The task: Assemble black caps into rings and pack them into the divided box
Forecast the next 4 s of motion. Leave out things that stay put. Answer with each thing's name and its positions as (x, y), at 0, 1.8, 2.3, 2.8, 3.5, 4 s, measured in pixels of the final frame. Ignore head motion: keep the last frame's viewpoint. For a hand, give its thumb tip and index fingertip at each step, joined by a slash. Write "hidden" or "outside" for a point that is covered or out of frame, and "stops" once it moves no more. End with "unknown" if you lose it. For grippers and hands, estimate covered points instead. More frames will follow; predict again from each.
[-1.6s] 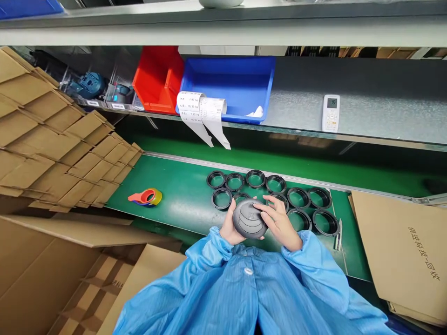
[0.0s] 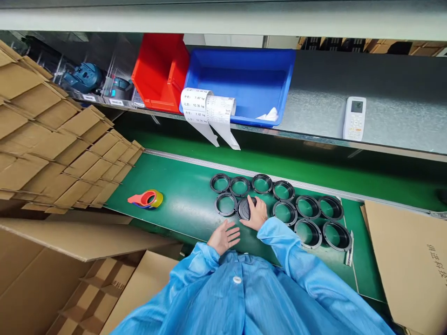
round black cap: (244, 208) hidden hidden hidden (276, 226) hidden
black plastic ring: (245, 209) hidden hidden hidden (276, 228) hidden
round black cap: hidden outside outside (405, 172) (324, 241) (246, 234)
black plastic ring: hidden hidden hidden hidden (303, 237) (247, 232)
right hand: (241, 222)/(248, 198) (435, 190)/(429, 190) (445, 184)/(441, 185) (385, 187)/(371, 187) (317, 227)/(301, 223) (263, 213)/(251, 217)

